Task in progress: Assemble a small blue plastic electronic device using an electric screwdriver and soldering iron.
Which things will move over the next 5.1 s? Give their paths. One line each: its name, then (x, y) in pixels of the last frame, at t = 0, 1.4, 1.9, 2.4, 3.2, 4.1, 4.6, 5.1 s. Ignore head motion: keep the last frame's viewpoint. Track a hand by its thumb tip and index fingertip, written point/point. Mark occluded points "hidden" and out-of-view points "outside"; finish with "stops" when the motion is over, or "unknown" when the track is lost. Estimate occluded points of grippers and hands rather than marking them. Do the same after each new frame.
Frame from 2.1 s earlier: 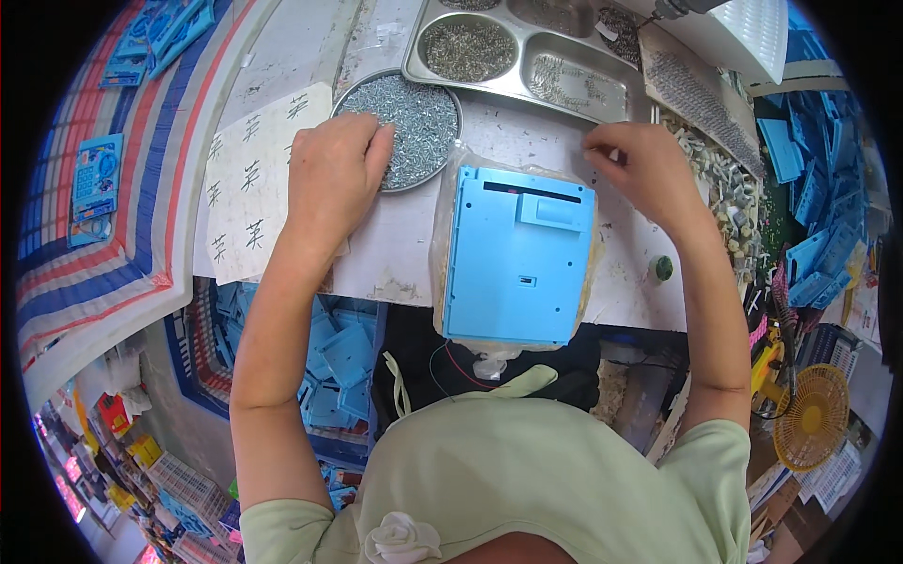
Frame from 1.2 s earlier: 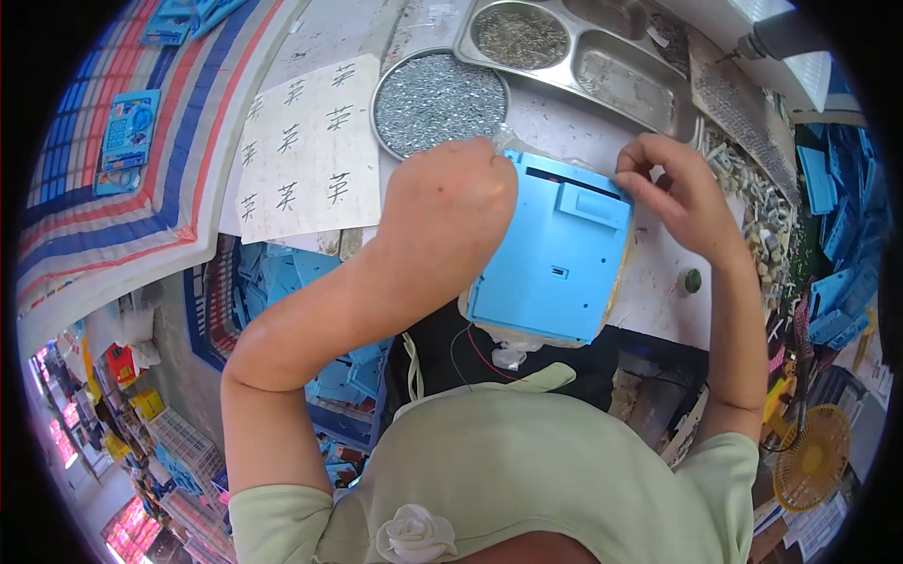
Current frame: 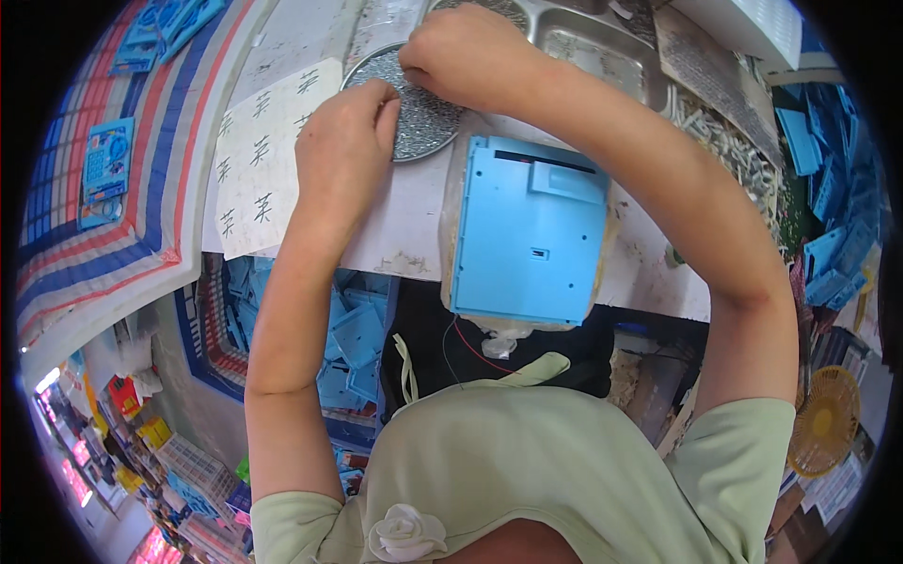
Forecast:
gray electric screwdriver: hidden hidden (685, 11) (783, 345) (729, 413) (766, 339) (769, 188) (799, 258)
left hand: (395, 102)/(385, 100) (476, 182)/(476, 160) (406, 100)/(397, 96) (542, 296)/(540, 276) (534, 284)/(532, 271) (535, 288)/(540, 274) (533, 292)/(533, 281) (545, 285)/(548, 269)
right hand: (418, 69)/(429, 56) (741, 127)/(751, 104) unknown

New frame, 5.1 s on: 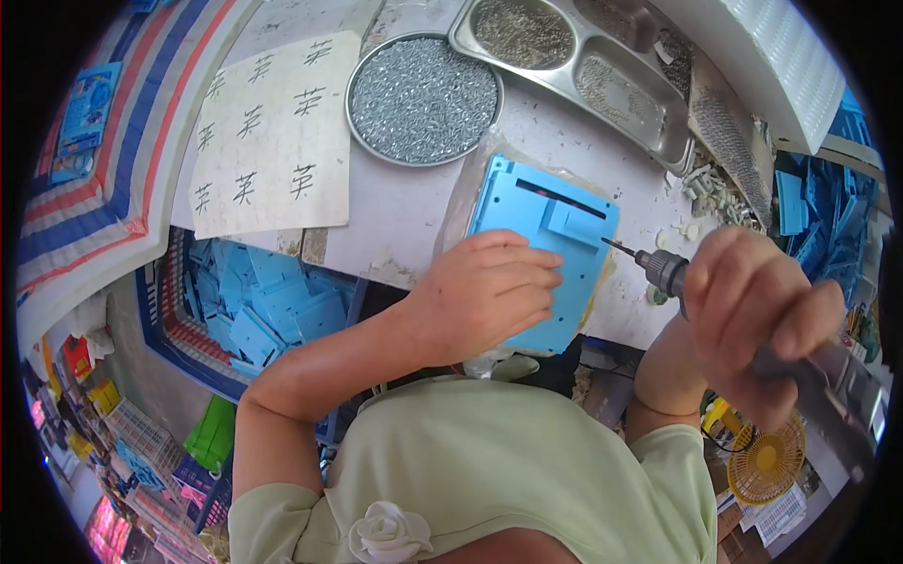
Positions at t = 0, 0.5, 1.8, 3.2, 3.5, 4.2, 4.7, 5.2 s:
gray electric screwdriver: (783, 360) (759, 395) (705, 232) (597, 440) (680, 433) (563, 490) (594, 501) (752, 390)
left hand: (537, 313)/(544, 300) (516, 282)/(522, 260) (459, 215)/(451, 202) (438, 127)/(419, 132) (453, 273)/(448, 265) (457, 301)/(491, 287) (455, 294)/(486, 289) (504, 308)/(547, 293)
right hand: (764, 422)/(776, 338) (699, 514)/(725, 397) (546, 210)/(578, 185) (433, 389)/(456, 363) (537, 483)/(561, 407) (489, 491)/(495, 435) (533, 479)/(557, 459) (727, 409)/(729, 342)

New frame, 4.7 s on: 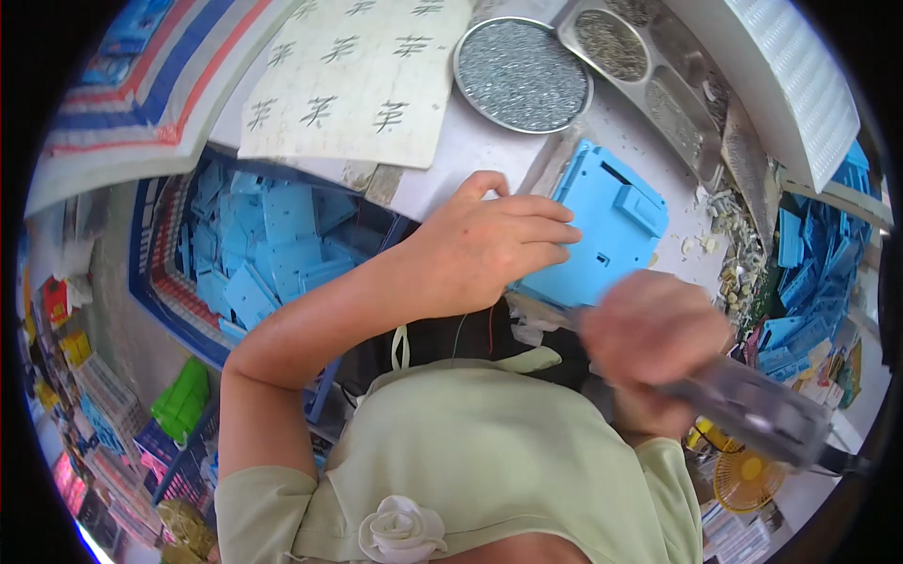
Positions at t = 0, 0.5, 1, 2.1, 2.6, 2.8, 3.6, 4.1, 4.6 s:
closed blue plastic device: (595, 228) (595, 228) (595, 228) (584, 261) (286, 300) (328, 287) hidden hidden hidden
gray electric screwdriver: (727, 395) (778, 356) (777, 351) (817, 345) (822, 270) (829, 264) (842, 292) hidden hidden
open blue casing with circuit board: hidden hidden hidden hidden hidden hidden hidden (609, 114) (586, 217)
left hand: (521, 257)/(553, 256) (562, 279)/(604, 268) (563, 284)/(604, 271) (636, 217)/(648, 195) (266, 318)/(260, 327) (308, 252)/(297, 252) unknown
right hand: (642, 411)/(671, 381) (763, 368)/(760, 315) (759, 354)/(752, 317) (822, 374)/(825, 330) (809, 249)/(816, 224) (807, 246)/(817, 217) (812, 289)/(837, 284) (649, 177)/(621, 138) (631, 218)/(639, 240)

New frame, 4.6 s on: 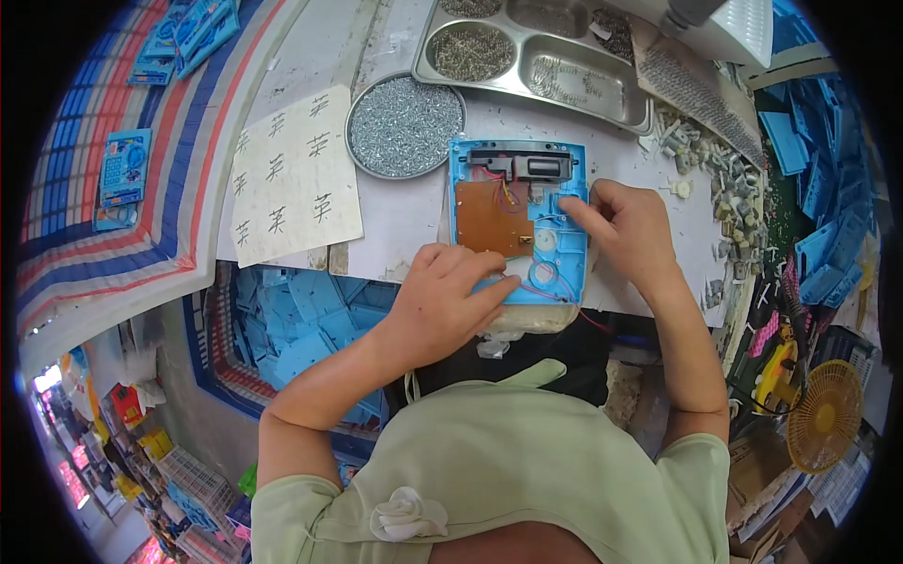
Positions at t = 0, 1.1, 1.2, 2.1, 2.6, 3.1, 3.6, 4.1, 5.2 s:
open blue casing with circuit board: (518, 221) (523, 234) (522, 234) (523, 247) (543, 238) (548, 227) (541, 220) (532, 226) (543, 220)
left hand: (497, 315)/(516, 281) (510, 350)/(521, 339) (497, 341)/(504, 331) (463, 327)/(471, 314) (479, 309)/(485, 293) (489, 306)/(493, 290) (483, 301)/(488, 284) (462, 312)/(476, 292) (544, 231)/(543, 228)
right hand: (566, 203)/(593, 221) (528, 350)/(527, 300) (520, 348)/(520, 299) (753, 97)/(750, 100) unknown

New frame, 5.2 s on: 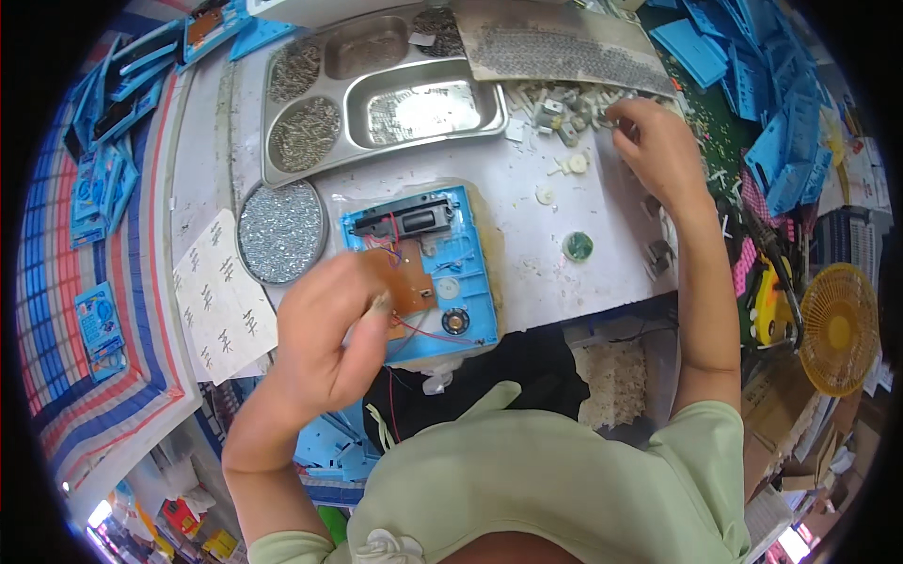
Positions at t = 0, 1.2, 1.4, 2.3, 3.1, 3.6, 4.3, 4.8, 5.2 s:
white plastic bracket: hidden hidden (729, 126) (461, 351) (574, 287) (471, 291) (452, 288) (463, 287) (463, 287)
small white plastic gear: (577, 164) (657, 143) hidden hidden hidden (448, 287) hidden hidden hidden
left hand: (384, 311)/(386, 306) (419, 359)/(420, 346) (417, 354)/(419, 345) (445, 350)/(460, 333) (469, 276)/(459, 271) (431, 263)/(422, 262) (441, 270)/(427, 269) (440, 279)/(428, 260) (543, 269)/(516, 262)
right hand: (619, 131)/(613, 116) (661, 157)/(661, 136) (726, 138)/(734, 129) (512, 355)/(485, 341) (590, 304)/(582, 266) (523, 295)/(500, 279) (489, 289)/(475, 281) (604, 150)/(606, 133) (572, 268)/(579, 228)

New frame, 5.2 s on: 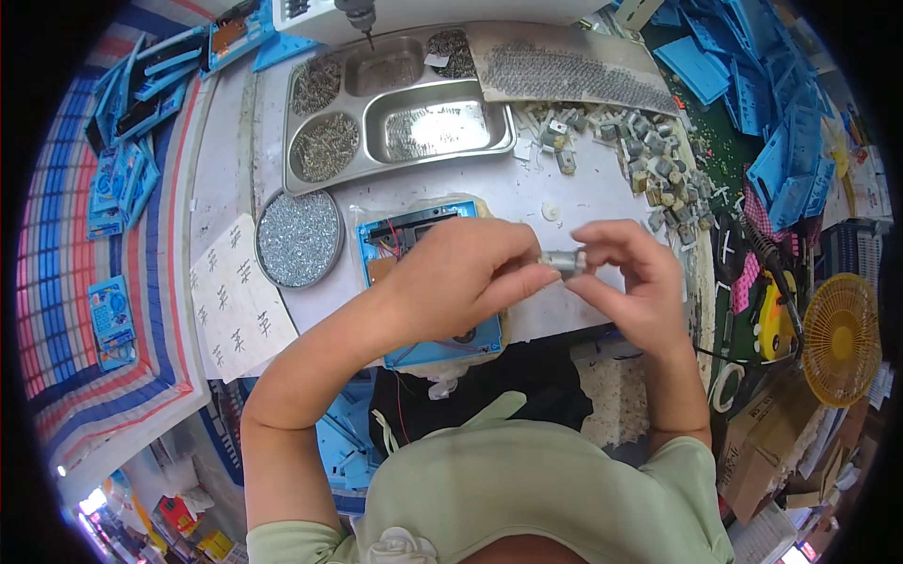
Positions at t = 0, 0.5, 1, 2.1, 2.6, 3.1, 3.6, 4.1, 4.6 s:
small silver motor: (563, 262) (634, 256) (625, 246) (617, 253) (608, 255) (590, 252) (503, 325) (499, 333) (496, 362)
left hand: (546, 280)/(521, 274) (511, 100)/(490, 92) (493, 63)/(484, 72) (481, 74)/(475, 73) (410, 113)/(414, 113) (470, 367)/(472, 351) (487, 359)/(478, 328) (481, 351)/(475, 338) (475, 364)/(466, 353)
right hand: (573, 280)/(580, 243) (654, 280)/(640, 246) (623, 268)/(623, 226) (618, 274)/(615, 234) (611, 274)/(607, 241) (603, 261)/(588, 233) (507, 347)/(486, 300) (498, 357)/(495, 299) (496, 370)/(483, 354)

